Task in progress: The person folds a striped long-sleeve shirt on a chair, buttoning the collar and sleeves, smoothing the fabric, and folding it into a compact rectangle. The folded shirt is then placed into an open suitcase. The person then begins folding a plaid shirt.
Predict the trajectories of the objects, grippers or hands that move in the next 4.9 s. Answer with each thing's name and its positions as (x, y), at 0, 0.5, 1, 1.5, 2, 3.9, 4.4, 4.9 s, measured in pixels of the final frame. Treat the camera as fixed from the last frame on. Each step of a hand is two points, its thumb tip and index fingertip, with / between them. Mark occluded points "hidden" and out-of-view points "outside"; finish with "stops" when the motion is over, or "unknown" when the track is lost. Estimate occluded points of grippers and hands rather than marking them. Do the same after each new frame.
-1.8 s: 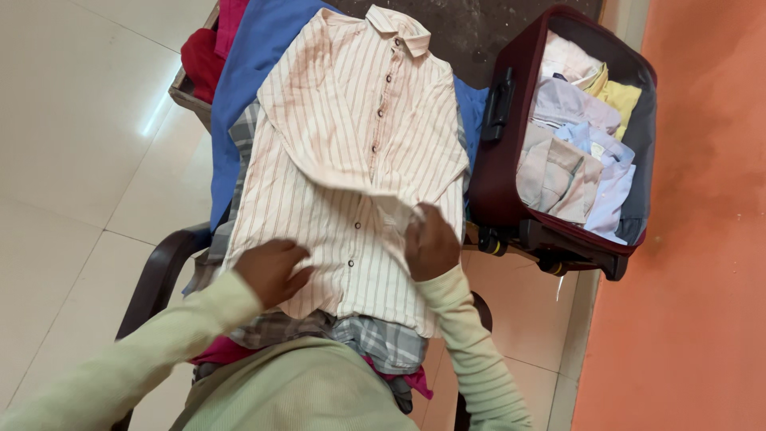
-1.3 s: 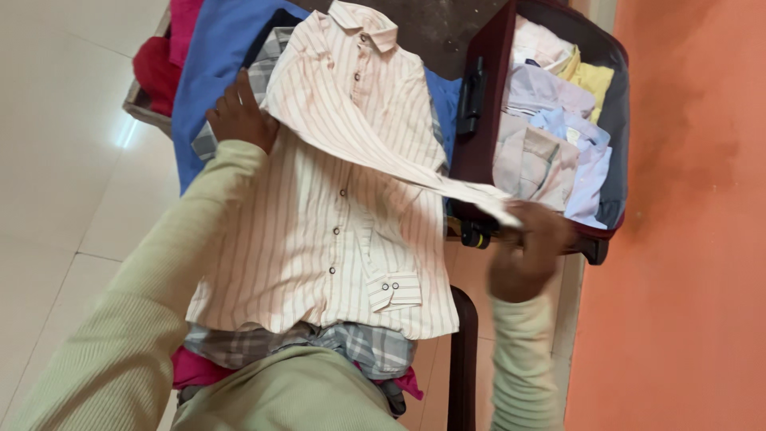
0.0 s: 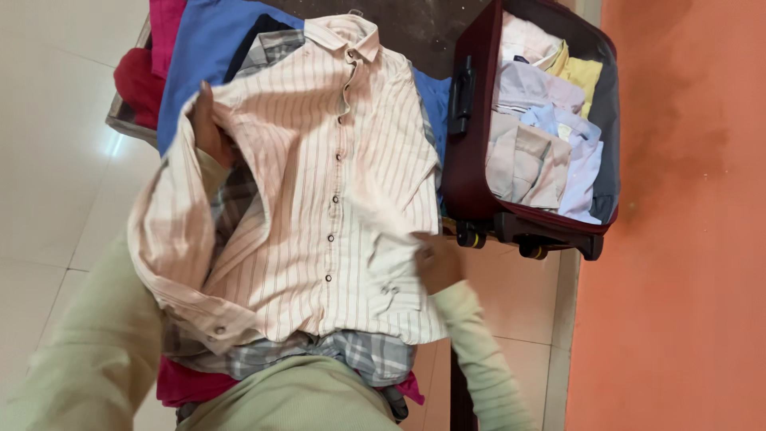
cream striped long-sleeve shirt: (329, 182) (328, 192) (333, 188) (342, 161) (134, 116) (338, 190) (337, 194) (333, 189)
left hand: (187, 81)/(226, 76) (199, 70)/(219, 79) (207, 57)/(225, 76) (163, 21)/(212, 36) (250, 130)/(252, 112) outside (237, 101)/(211, 88) (221, 240)/(216, 242)
right hand: (423, 250)/(415, 237) (564, 219)/(609, 203) (213, 265)/(267, 256) (350, 208)/(350, 200) (213, 354)/(204, 263) (397, 243)/(414, 217) (407, 247)/(428, 218) (441, 254)/(454, 258)

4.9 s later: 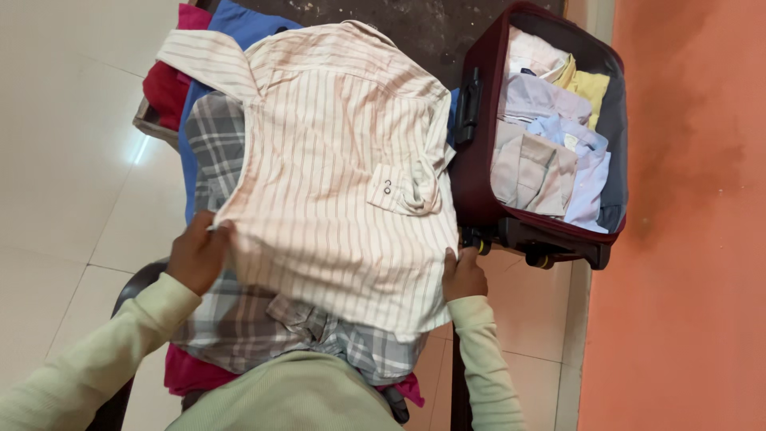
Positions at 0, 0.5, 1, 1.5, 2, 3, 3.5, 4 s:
cream striped long-sleeve shirt: (341, 186) (321, 204) (322, 206) (327, 190) (317, 187) (318, 195) (316, 191) (323, 189)
left hand: (233, 230)/(227, 233) (192, 321)/(179, 313) (250, 93)/(240, 96) (254, 23)/(238, 18) (377, 225)/(381, 173) (355, 245)/(353, 243) (363, 197)/(342, 190) (359, 143)/(351, 144)
right hand: (446, 254)/(459, 258) (432, 317)/(432, 301) (443, 149)/(446, 152) (447, 103)/(454, 101) (410, 194)/(421, 200) (372, 232)/(378, 198) (362, 256)/(380, 239) (408, 203)/(409, 192)

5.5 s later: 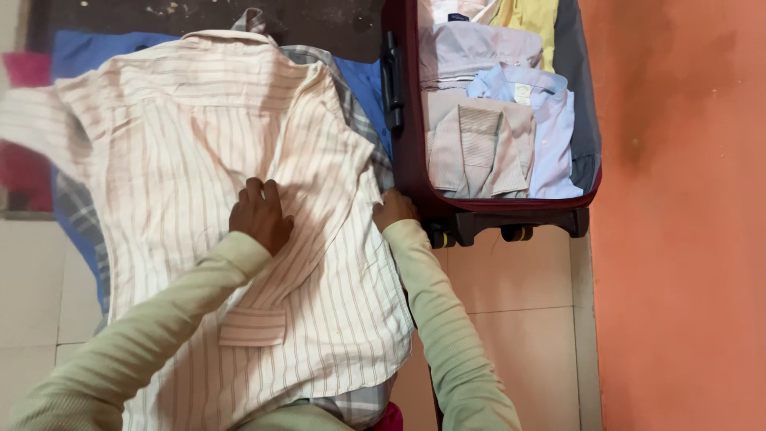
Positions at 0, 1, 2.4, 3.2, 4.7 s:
cream striped long-sleeve shirt: (245, 221) (239, 235) (249, 248) (242, 257) (266, 255)
left hand: (291, 220)/(270, 189) (233, 301)/(236, 301) (199, 341)/(186, 314) (224, 402)/(213, 346) (165, 284)/(150, 277)
right hand: (375, 205)/(385, 199) (375, 201)/(386, 200) (385, 214)/(392, 202) (388, 346)/(408, 329) (317, 119)/(315, 89)

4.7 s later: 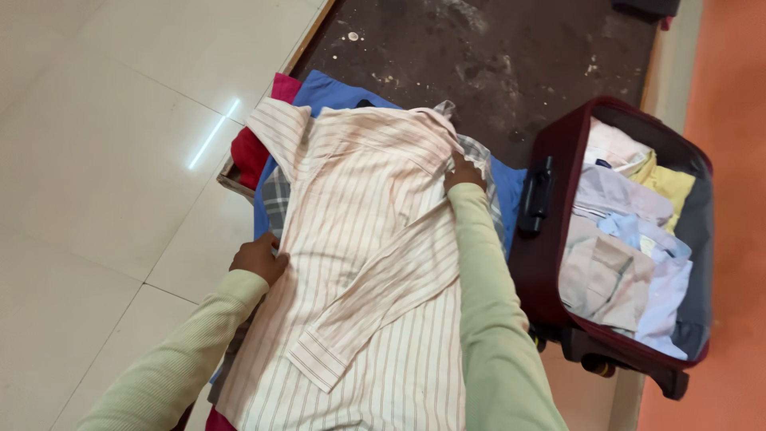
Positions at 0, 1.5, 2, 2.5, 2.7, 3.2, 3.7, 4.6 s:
cream striped long-sleeve shirt: (365, 263) (361, 269) (364, 271) (381, 275) (374, 273) (368, 266) (364, 280) (355, 305)
left hand: (285, 253)/(274, 243) (304, 78)/(290, 7) (335, 310)/(351, 306) (342, 194)/(339, 189) (336, 199)/(333, 190) (323, 236)/(330, 216) (267, 310)/(249, 282) (254, 357)/(244, 343)
right hand: (446, 171)/(453, 149) (363, 218)/(383, 189) (440, 278)/(416, 251) (551, 365)/(497, 298) (477, 354)/(463, 323) (453, 341)/(462, 331) (448, 357)/(460, 345) (435, 320)/(451, 306)

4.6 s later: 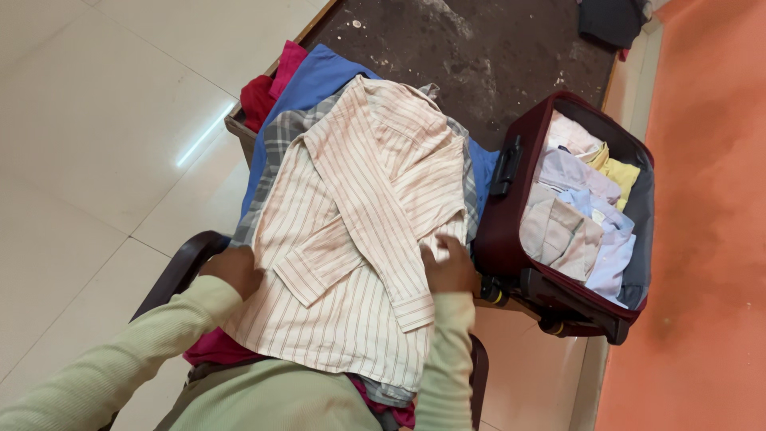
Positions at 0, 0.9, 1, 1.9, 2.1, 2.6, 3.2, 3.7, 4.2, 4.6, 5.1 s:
cream striped long-sleeve shirt: (353, 230) (364, 220) (370, 220) (385, 219) (382, 221) (377, 215) (384, 212) (384, 217) (385, 215) (392, 217) (391, 221)
left hand: (256, 271)/(247, 260) (285, 349)/(306, 323) (293, 353)/(317, 330) (304, 309)/(306, 276) (289, 330)/(304, 299) (265, 324)/(269, 311) (308, 279)/(306, 276) (264, 353)/(260, 354) (354, 192)/(363, 172) (373, 199)/(380, 174) (426, 169)/(426, 161)
right hand: (423, 247)/(439, 236) (337, 122)/(353, 121) (366, 123)/(371, 125) (409, 100)/(415, 95) (394, 99)/(402, 96) (398, 86)/(419, 73) (390, 138)/(390, 144) (390, 158)/(404, 161) (339, 275)/(353, 278) (365, 335)/(384, 324) (424, 334)/(444, 321)

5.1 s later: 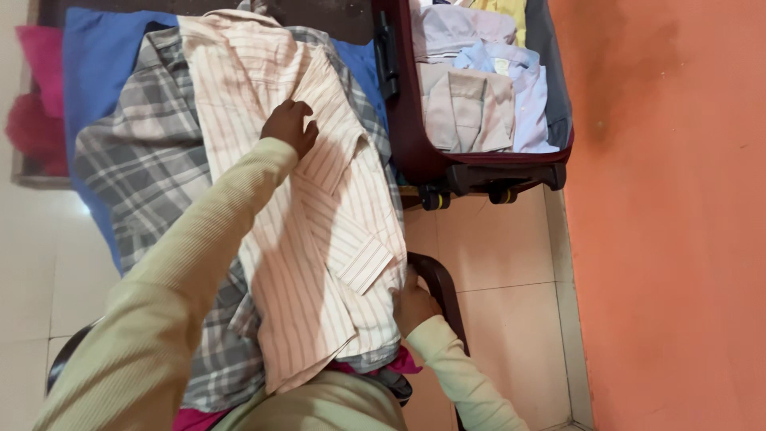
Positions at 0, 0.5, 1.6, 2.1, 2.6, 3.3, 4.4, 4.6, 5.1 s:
cream striped long-sleeve shirt: (305, 201) (297, 191) (268, 196) (277, 206) (272, 216) (271, 230) (260, 149) (259, 142) (252, 135)
left hand: (313, 124)/(309, 114) (338, 74)/(302, 67) (241, 168)/(221, 153) (263, 251)/(256, 253) (266, 312)/(246, 298) (264, 349)/(267, 348) (245, 185)/(241, 196) (246, 187)/(229, 178) (221, 153)/(209, 125)
right hand: (393, 294)/(408, 269) (377, 307)/(383, 295) (347, 309)/(342, 304) (326, 284)/(333, 282) (343, 329)/(349, 316) (357, 302)/(362, 289) (307, 185)/(323, 173) (304, 159)/(320, 152) (310, 136)/(311, 120)

